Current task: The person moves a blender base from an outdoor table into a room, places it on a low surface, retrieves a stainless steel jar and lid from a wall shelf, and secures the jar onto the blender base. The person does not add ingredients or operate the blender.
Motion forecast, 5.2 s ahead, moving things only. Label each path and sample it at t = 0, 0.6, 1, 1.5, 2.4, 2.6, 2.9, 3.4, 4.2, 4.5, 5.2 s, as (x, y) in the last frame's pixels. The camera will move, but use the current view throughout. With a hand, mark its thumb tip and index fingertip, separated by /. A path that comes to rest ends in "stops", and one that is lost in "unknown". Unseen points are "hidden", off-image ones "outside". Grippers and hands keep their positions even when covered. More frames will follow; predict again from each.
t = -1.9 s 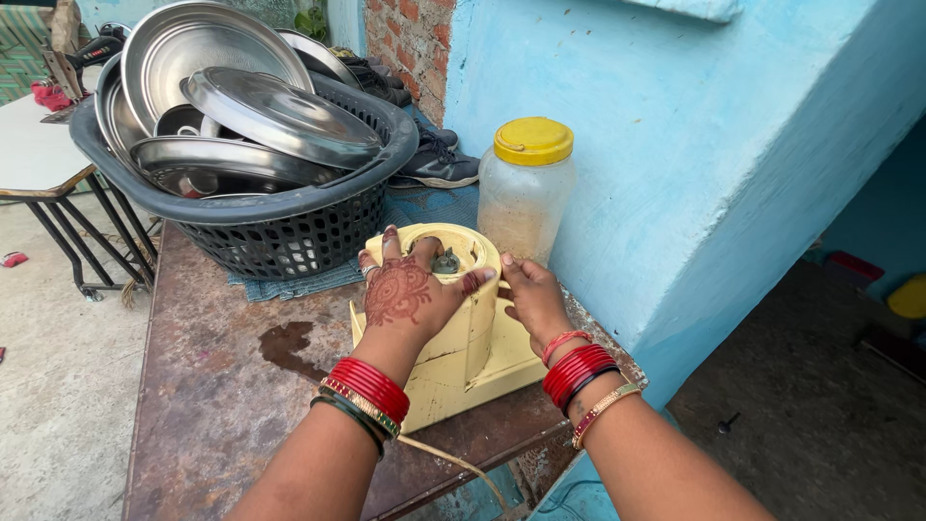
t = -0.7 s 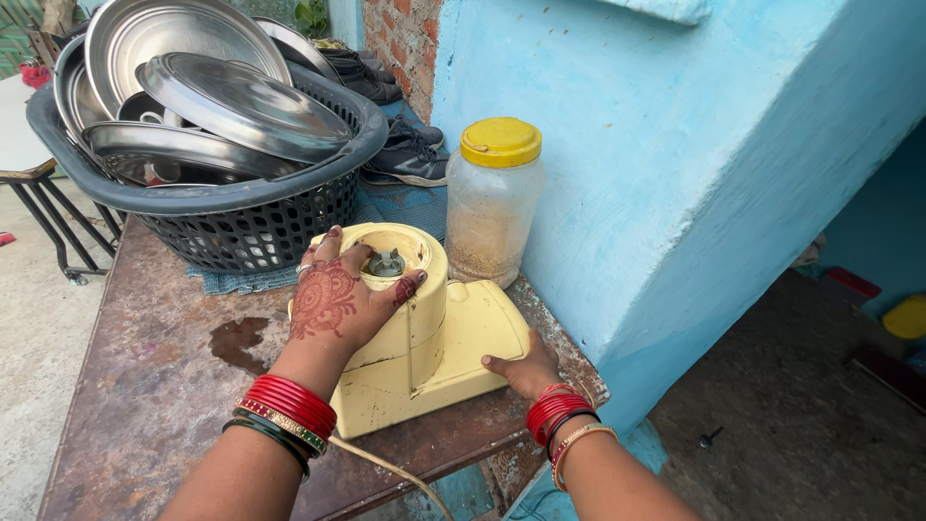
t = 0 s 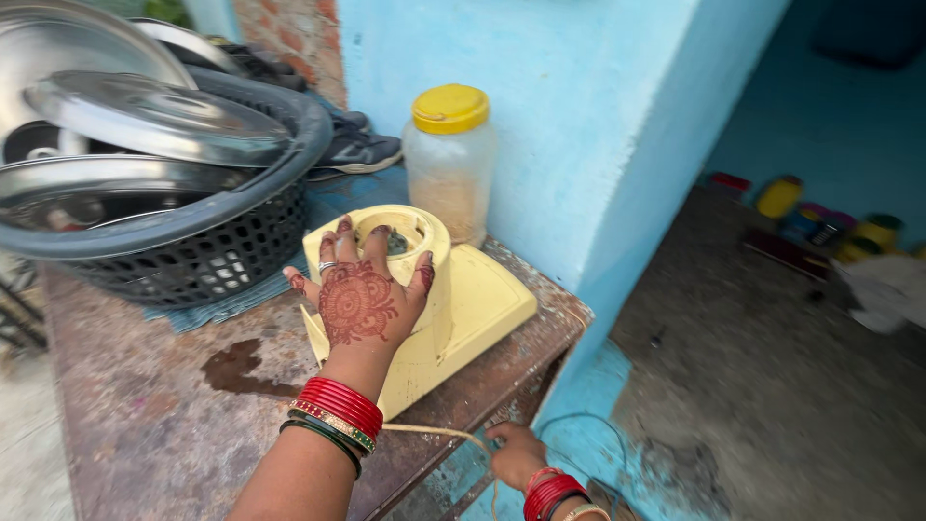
cream blender base: (422, 311) (408, 343) stops
cream and blue power cord with pink plug: (470, 439) (507, 395) (538, 325) (624, 343) (598, 321) (559, 350) (512, 327) (506, 356) (677, 403) (597, 391) (451, 318)
left hand: (428, 261)/(381, 233) (555, 378)/(531, 328) (441, 298)/(445, 296) (562, 334)/(531, 309) (460, 276)/(429, 259) (538, 289)/(543, 309) (509, 280)/(526, 285) (498, 243)/(512, 272) (625, 376)/(602, 326) (604, 352)/(595, 341) (524, 307)/(523, 246)
right hand: (499, 456)/(489, 433) (514, 367)/(526, 354) (574, 353)/(586, 357) (600, 304)/(601, 317) (642, 316)/(644, 311) (574, 295)/(570, 292) (535, 341)/(547, 358) (689, 347)/(684, 355) (580, 225)/(550, 247) (602, 311)/(607, 217) (586, 434)/(590, 463)

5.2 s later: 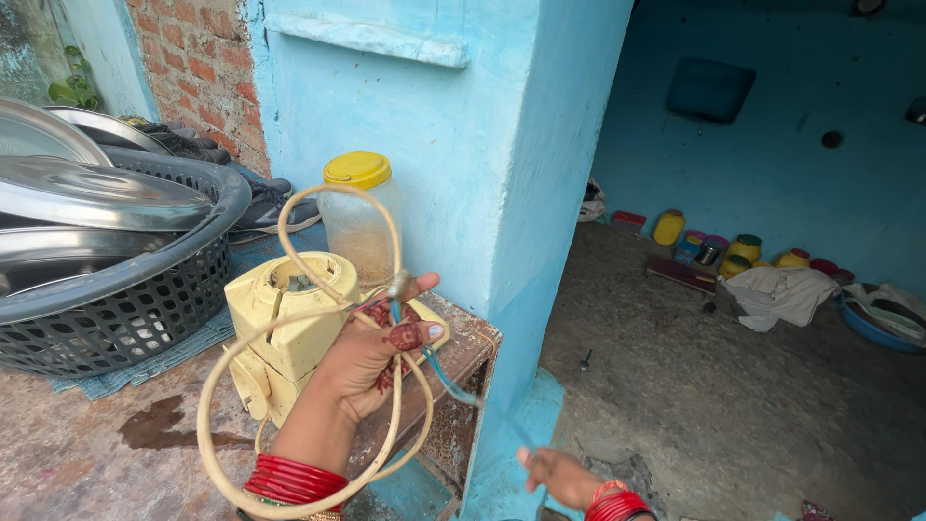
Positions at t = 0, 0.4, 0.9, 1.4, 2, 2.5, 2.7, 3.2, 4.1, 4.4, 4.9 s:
cream and blue power cord with pink plug: (369, 340) (405, 344) (350, 323) (336, 323) (439, 360) (408, 332) (393, 325) (334, 318) (393, 332) (379, 315) (327, 298)
left hand: (434, 329)/(432, 281) (464, 340)/(472, 328) (385, 282)/(394, 307) (365, 276)/(376, 307) (473, 347)/(473, 322) (435, 296)/(449, 306) (411, 280)/(427, 288) (374, 286)/(389, 290) (432, 299)/(423, 295) (411, 273)/(399, 275) (370, 257)/(354, 262)
right hand: (519, 451)/(528, 480) (480, 356)/(491, 373) (527, 458)/(542, 465) (603, 401)/(607, 409) (515, 272)/(509, 259) (463, 433)/(437, 400) (433, 456)/(439, 462) (564, 415)/(577, 427) (455, 309)/(472, 296) (483, 352)/(493, 344) (581, 334)/(582, 370)

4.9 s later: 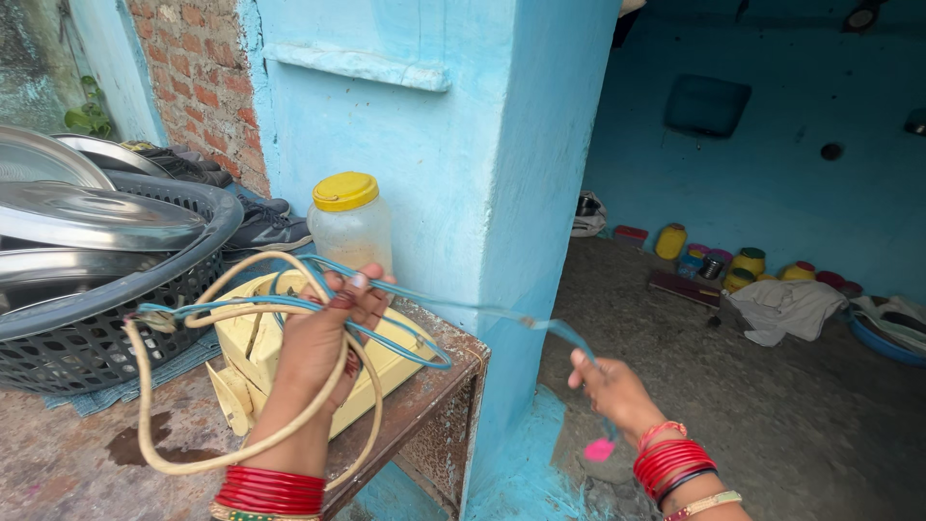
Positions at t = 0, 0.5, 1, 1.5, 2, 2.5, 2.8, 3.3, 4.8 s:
cream blender base: (318, 362) (318, 362) (318, 362) (318, 362) (318, 362) (317, 344) (330, 364) (321, 376) (417, 315)
cream and blue power cord with pink plug: (318, 318) (421, 318) (448, 325) (478, 355) (462, 345) (463, 348) (474, 353) (479, 367) (576, 360)
left hand: (358, 279)/(342, 283) (479, 358)/(473, 336) (480, 374)/(473, 341) (228, 329)/(175, 324) (221, 336)/(205, 361) (256, 380)/(244, 376) (263, 394)/(246, 387) (239, 416)/(245, 410) (310, 302)/(322, 301)
right hand: (574, 352)/(577, 388) (498, 275)/(478, 302) (470, 298)/(460, 309) (474, 293)/(477, 301) (450, 302)/(454, 309) (438, 314)/(440, 316) (445, 334)/(452, 334) (456, 341)/(455, 344) (570, 318)/(566, 318)

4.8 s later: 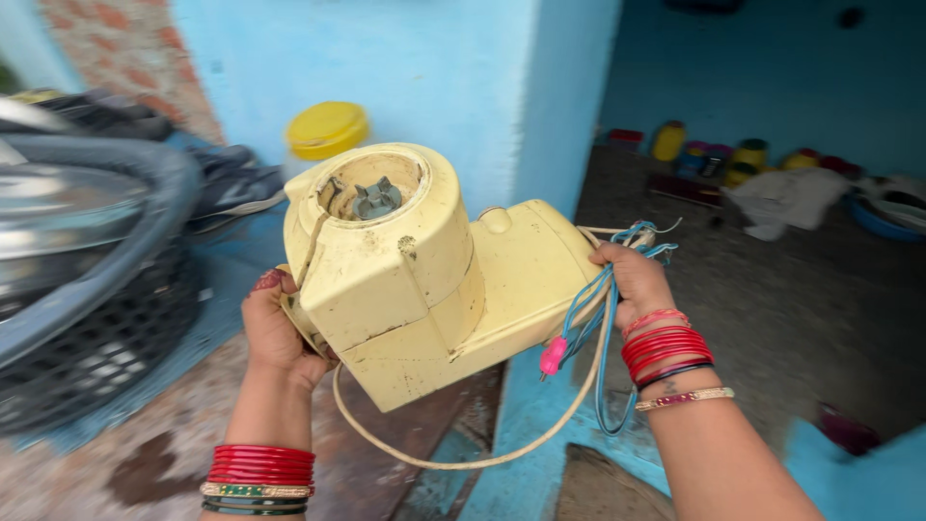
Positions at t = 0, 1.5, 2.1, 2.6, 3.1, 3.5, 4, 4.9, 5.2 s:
cream blender base: (431, 282) (734, 230) (748, 174) (759, 136) (741, 96) (739, 69) (751, 51) (740, 33) (742, 35)
cream and blue power cord with pink plug: (605, 297) (869, 302) (857, 247) (848, 187) (813, 145) (809, 117) (807, 96) (791, 78) (791, 77)
left hand: (291, 279)/(305, 276) (631, 200)/(639, 204) (662, 152)/(667, 157) (682, 122)/(689, 126) (674, 91)/(677, 92) (680, 68)/(685, 68) (697, 52)/(701, 53) (686, 39)/(688, 41) (686, 44)/(690, 46)
right hand: (595, 251)/(589, 250) (876, 259)/(865, 254) (859, 211)/(856, 209) (848, 167)/(845, 159) (812, 128)/(813, 125) (809, 100)/(807, 99) (807, 84)/(803, 83) (789, 69)/(787, 72) (790, 69)/(788, 72)

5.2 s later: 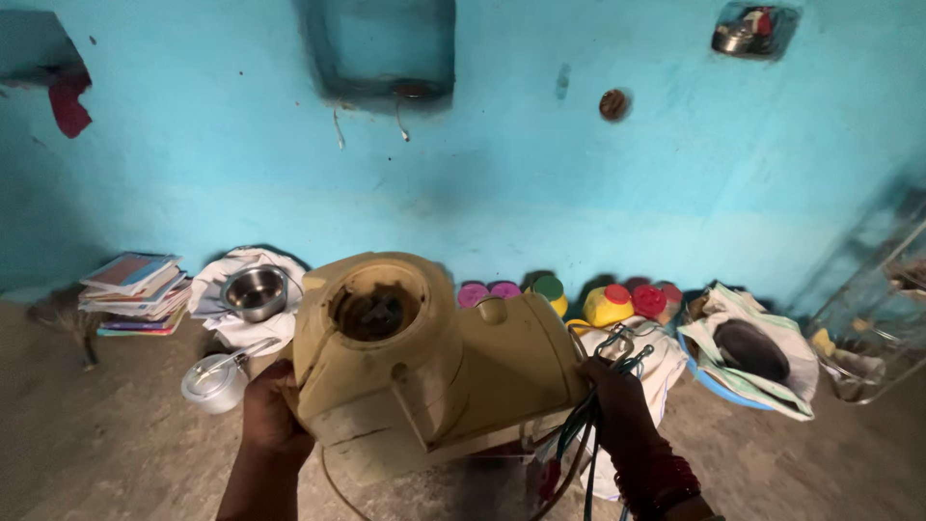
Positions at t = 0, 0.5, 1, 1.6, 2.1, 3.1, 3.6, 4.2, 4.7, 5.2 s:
cream blender base: (427, 369) (465, 325) (450, 323) (451, 337) (433, 374) (429, 439) (422, 446) (433, 447) (434, 438) (437, 435)
cream and blue power cord with pink plug: (593, 398) (610, 333) (577, 307) (569, 299) (541, 339) (514, 416) (508, 411) (505, 417) (507, 425) (534, 424)
left hand: (295, 374)/(321, 351) (354, 341)/(369, 320) (355, 323)/(364, 297) (367, 357)/(372, 338) (360, 394)/(362, 365) (368, 463)/(368, 433) (363, 468)/(362, 449) (368, 464)/(370, 448) (342, 441)/(335, 422) (434, 460)/(393, 421)
right hand: (586, 366)/(583, 377) (597, 316)/(587, 323) (567, 305)/(565, 314) (558, 309)/(554, 312) (534, 357)/(532, 358) (510, 415)/(506, 418) (501, 411)/(502, 415) (502, 421)/(503, 430) (505, 414)/(508, 404) (535, 412)/(538, 417)

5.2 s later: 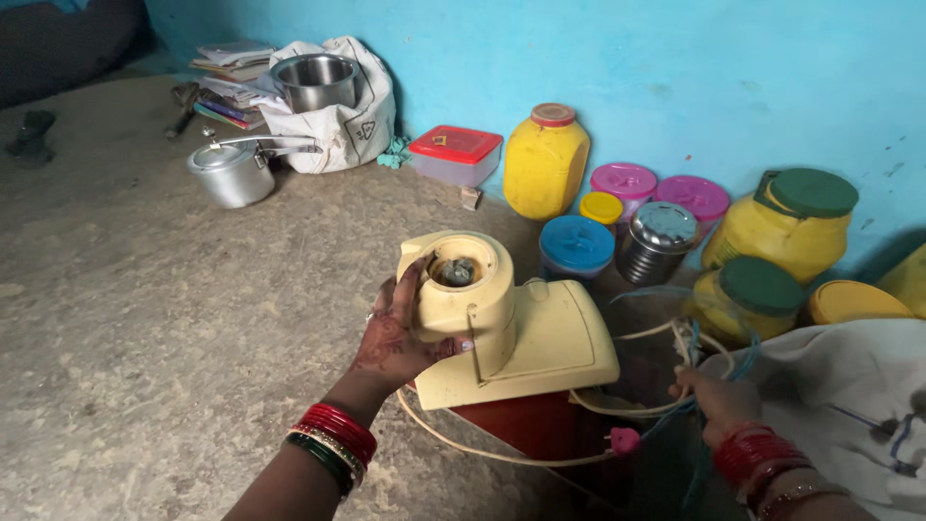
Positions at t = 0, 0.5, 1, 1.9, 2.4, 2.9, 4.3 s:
cream blender base: (495, 327) (496, 326) (500, 322) (490, 331) (487, 330) (487, 330) (473, 351)
cream and blue power cord with pink plug: (680, 379) (659, 375) stops
red knife with wooden handle: (596, 399) (596, 399) (594, 400) (514, 340) (387, 354) hidden (234, 446)
left hand: (468, 350)/(418, 259) (478, 344)/(406, 266) (476, 303)/(413, 277) (461, 335)/(424, 315) (354, 299)/(379, 314) (345, 302)/(329, 305) (363, 312)/(373, 309)
right hand: (682, 371)/(683, 381) (610, 370)/(605, 362) (597, 427)/(582, 401) (519, 394)/(522, 373) (391, 408)/(397, 385) (512, 344)/(517, 341) (602, 381)/(601, 383)

